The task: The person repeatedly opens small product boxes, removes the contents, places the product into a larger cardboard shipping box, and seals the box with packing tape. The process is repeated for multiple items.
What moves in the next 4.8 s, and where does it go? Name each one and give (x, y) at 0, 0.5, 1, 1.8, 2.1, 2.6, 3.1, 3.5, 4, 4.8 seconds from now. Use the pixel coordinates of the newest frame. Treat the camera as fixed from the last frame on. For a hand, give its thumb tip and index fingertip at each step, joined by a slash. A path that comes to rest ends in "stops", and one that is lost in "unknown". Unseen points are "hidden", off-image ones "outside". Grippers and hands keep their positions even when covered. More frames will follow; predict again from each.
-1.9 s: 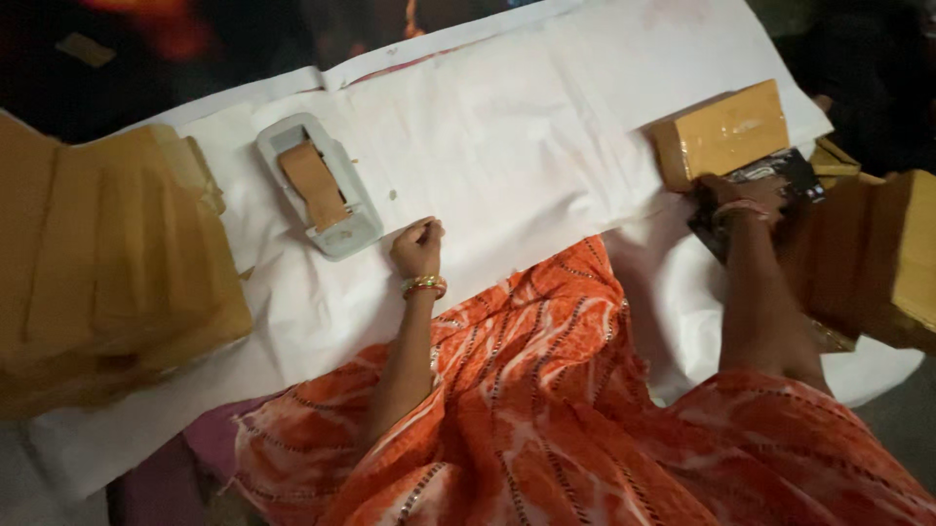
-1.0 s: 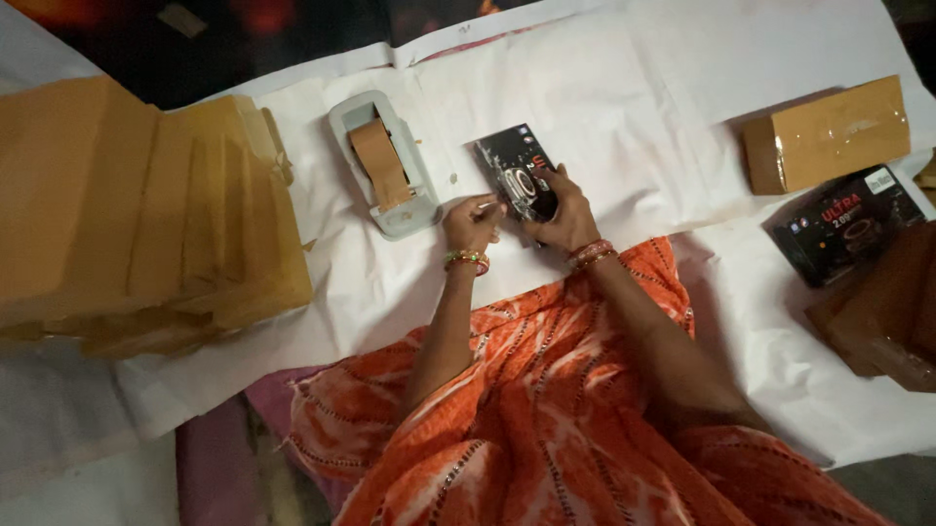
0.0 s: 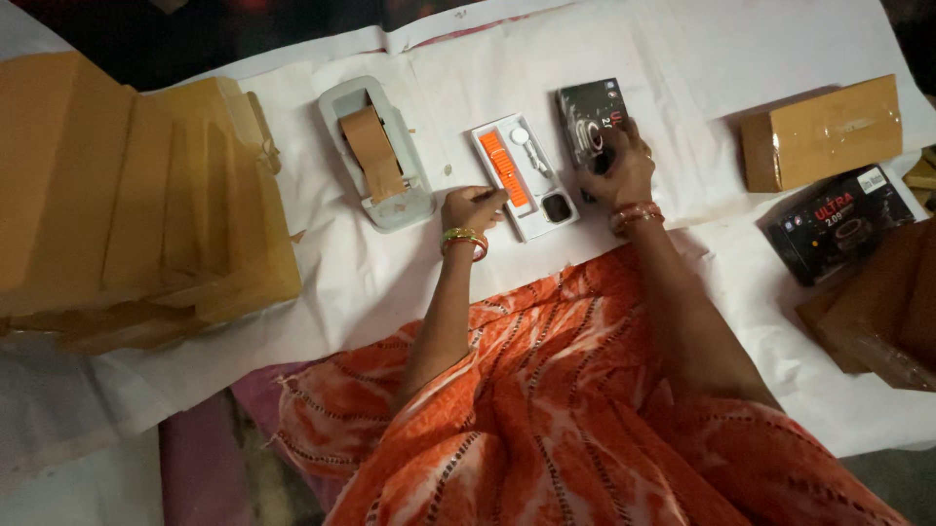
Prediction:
white smartwatch box tray: (524, 178) (515, 180) (514, 179) (510, 182) (511, 181) (509, 182) (507, 182) (505, 181) stops
smartwatch body: (556, 207) (556, 207) (547, 216) (591, 168) (593, 167) (580, 178) (559, 200) (543, 210) (541, 209) hidden
right hand: (580, 173)/(603, 129) (569, 181)/(571, 159) (551, 233)/(542, 202) (662, 139)/(585, 121) (666, 131)/(578, 109) (590, 138)/(551, 147) (546, 211)/(535, 193) (540, 208)/(528, 193) (546, 208)/(528, 190) (518, 186)/(516, 178)

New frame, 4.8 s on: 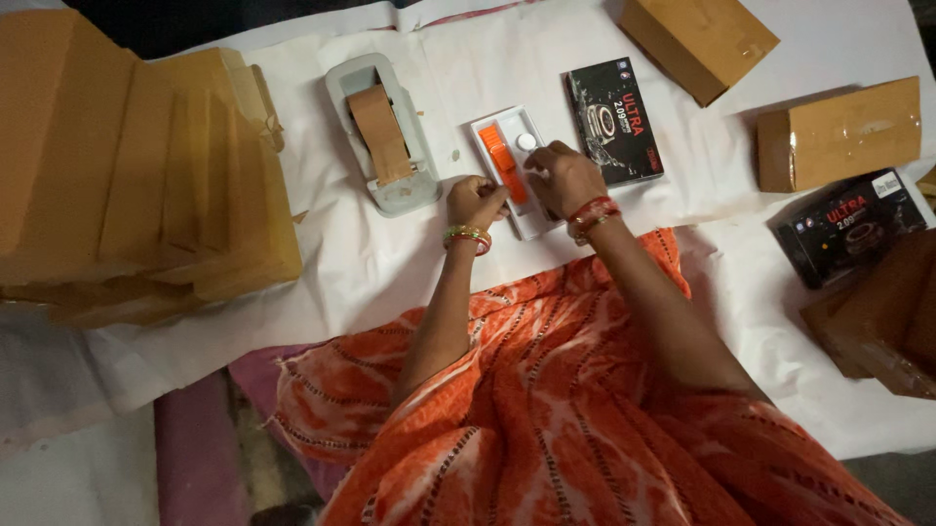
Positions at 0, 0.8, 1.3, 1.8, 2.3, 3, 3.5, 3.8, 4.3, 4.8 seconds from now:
black ULTRA smartwatch box (lid): (614, 121) (614, 121) (614, 121) (614, 121) (614, 121) (614, 121) (614, 121) (614, 121) (606, 111) (512, 154)
white smartwatch box tray: (513, 167) (512, 169) (523, 171) (515, 163) (519, 169) (521, 172) (524, 170) (520, 169) (516, 165) (495, 186)
orange watch strap: (500, 156) (501, 140) (545, 126) (505, 160) (508, 172) (508, 172) (508, 172) (508, 172) (508, 172) hidden
white watch charging cable: (526, 143) (526, 143) (526, 143) (526, 143) (531, 147) (537, 132) (569, 117) (525, 147) (519, 149) hidden
right hand: (532, 176)/(531, 167) (520, 159)/(524, 150) (561, 142)/(556, 146) (515, 187)/(524, 188) (538, 169)/(544, 159) (547, 146)/(550, 154) (569, 131)/(569, 137) (545, 154)/(560, 141) (592, 161)/(631, 114) (524, 211)/(546, 157)

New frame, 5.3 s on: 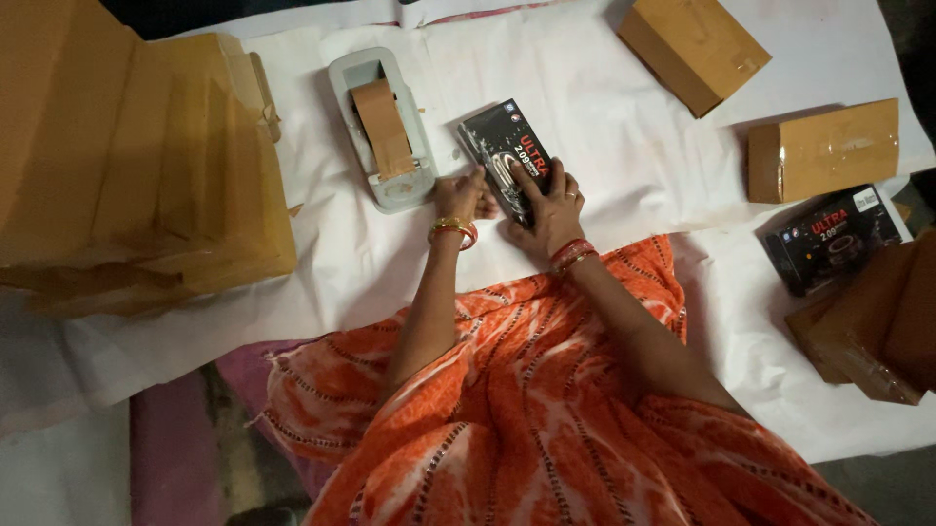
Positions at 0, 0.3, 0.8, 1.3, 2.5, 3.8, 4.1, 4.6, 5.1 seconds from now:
black ULTRA smartwatch box (lid): (509, 156) (509, 173) (522, 179) (535, 189) (603, 201) (605, 13) (588, 28) (607, 41) (582, 83)
brown cardboard shipping box: (693, 53) (693, 53) (693, 53) (679, 32) (532, 118) (546, 134) (547, 133) (551, 143) (550, 140)
left hand: (484, 167)/(486, 186) (486, 156)/(471, 169) (484, 165)/(472, 166) (491, 177)/(469, 166) (565, 219)/(558, 216) (530, 147)/(500, 109) (516, 154)/(506, 60) (500, 134)/(519, 56) (475, 133)/(485, 60)
right hand: (508, 231)/(512, 164) (514, 243)/(517, 181) (534, 243)/(523, 191) (693, 64)/(747, 24) (648, 180)/(682, 174) (622, 21)/outside (610, 40)/outside (621, 52)/(642, 13) (600, 83)/(606, 55)

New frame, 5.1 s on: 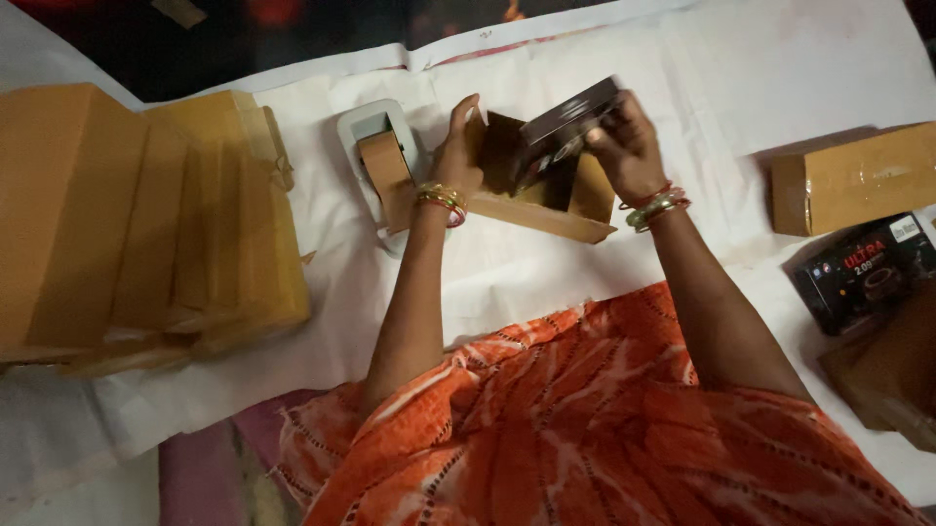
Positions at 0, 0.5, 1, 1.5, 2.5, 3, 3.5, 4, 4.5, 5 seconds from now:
black ULTRA smartwatch box (lid): (563, 134) (555, 171) (543, 191) (536, 189) (551, 174) (551, 174) hidden hidden hidden hidden
brown cardboard shipping box: (544, 178) (558, 183) (555, 178) (555, 178) (559, 176) (554, 186) (542, 182) (519, 177) (529, 175) (528, 171)
left hand: (468, 174)/(474, 104) (475, 170)/(481, 119) (471, 176)/(494, 146) (485, 170)/(486, 120) (552, 222)/(523, 119) (505, 183)/(506, 132) (514, 192)/(496, 160) (545, 227)/(532, 177) (546, 233)/(532, 164) (543, 232)/(531, 162)
right hand: (585, 128)/(591, 100) (566, 138)/(544, 118) (549, 156)/(530, 145) (571, 192)/(575, 187) (590, 183)/(604, 163) (588, 203)/(619, 139) (598, 177)/(596, 149) (544, 173)/(542, 144) (386, 206)/(405, 195) (403, 218)/(411, 216)

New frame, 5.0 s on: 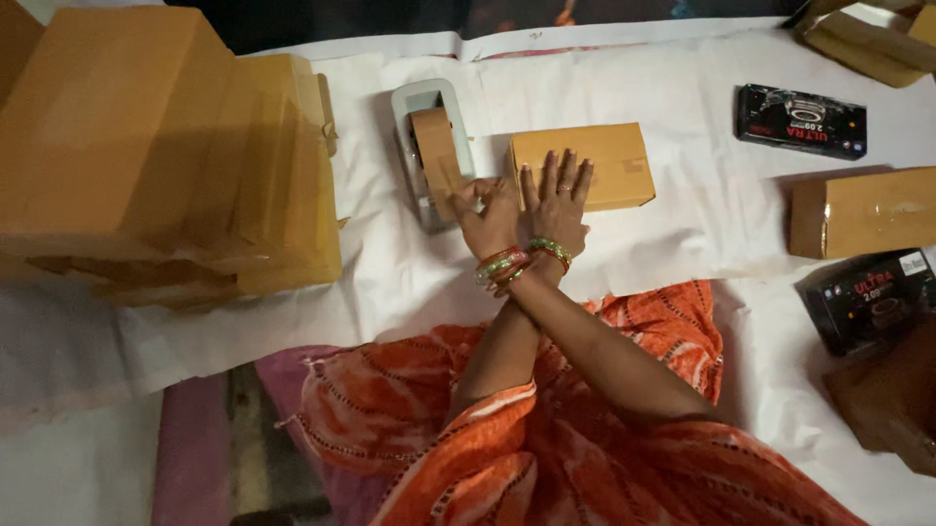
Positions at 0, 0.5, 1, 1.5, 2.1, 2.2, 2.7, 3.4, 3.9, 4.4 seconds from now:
brown cardboard shipping box: (581, 169) (590, 169) (586, 173) (581, 174) (593, 171) (592, 167) (581, 170) (591, 185) (604, 201) (834, 173)
strip of brown packing tape: (446, 187) (474, 206) (594, 165) (592, 160) (580, 174) (580, 174) (582, 178) (584, 182) (592, 190) hidden
left hand: (585, 231)/(587, 161) (587, 234)/(581, 164) (580, 233)/(569, 169) (579, 234)/(564, 166) (573, 221)/(547, 153) (576, 227)/(548, 157) (579, 221)/(543, 156) (573, 233)/(529, 170) (571, 237)/(529, 178) (544, 227)/(526, 203)
right hand: (455, 199)/(463, 199) (487, 202)/(492, 195) (599, 163)/(600, 155) (598, 159)/(621, 116) (561, 187)/(562, 150) (560, 178)/(563, 138) (571, 155)/(605, 113) (634, 177)/(641, 173) (639, 178)/(648, 188) (837, 160)/(907, 152)

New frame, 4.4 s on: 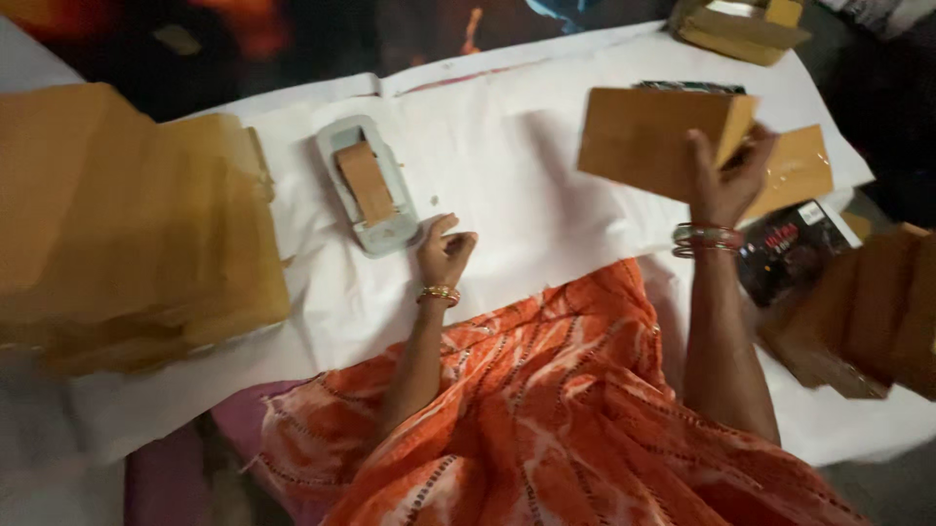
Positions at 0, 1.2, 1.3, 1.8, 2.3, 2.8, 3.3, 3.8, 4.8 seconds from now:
brown cardboard shipping box: (661, 143) (780, 201) stops
black ULTRA smartwatch box with white sticker: (793, 248) (793, 241) (796, 244) (767, 255) (672, 241) (496, 200) (549, 180) (535, 184) (483, 222)
white tray with watch, strap and charger: hidden hidden hidden hidden hidden (475, 220) (500, 212) (501, 214) hidden
left hand: (472, 236)/(453, 216) (472, 240)/(461, 220) (473, 241)/(462, 221) (472, 240)/(460, 221) (473, 239)/(462, 222) (474, 236)/(466, 220) (476, 235)/(463, 218) (476, 237)/(465, 220) (489, 255)/(460, 232)
right hand: (694, 135)/(747, 119) (756, 246)/(811, 238) (735, 255)/(806, 250) (694, 265)/(770, 251) (658, 297)/(687, 248) (508, 255)/(511, 207) (593, 197)/(567, 186) (560, 216)/(552, 199) (487, 284)/(506, 236)

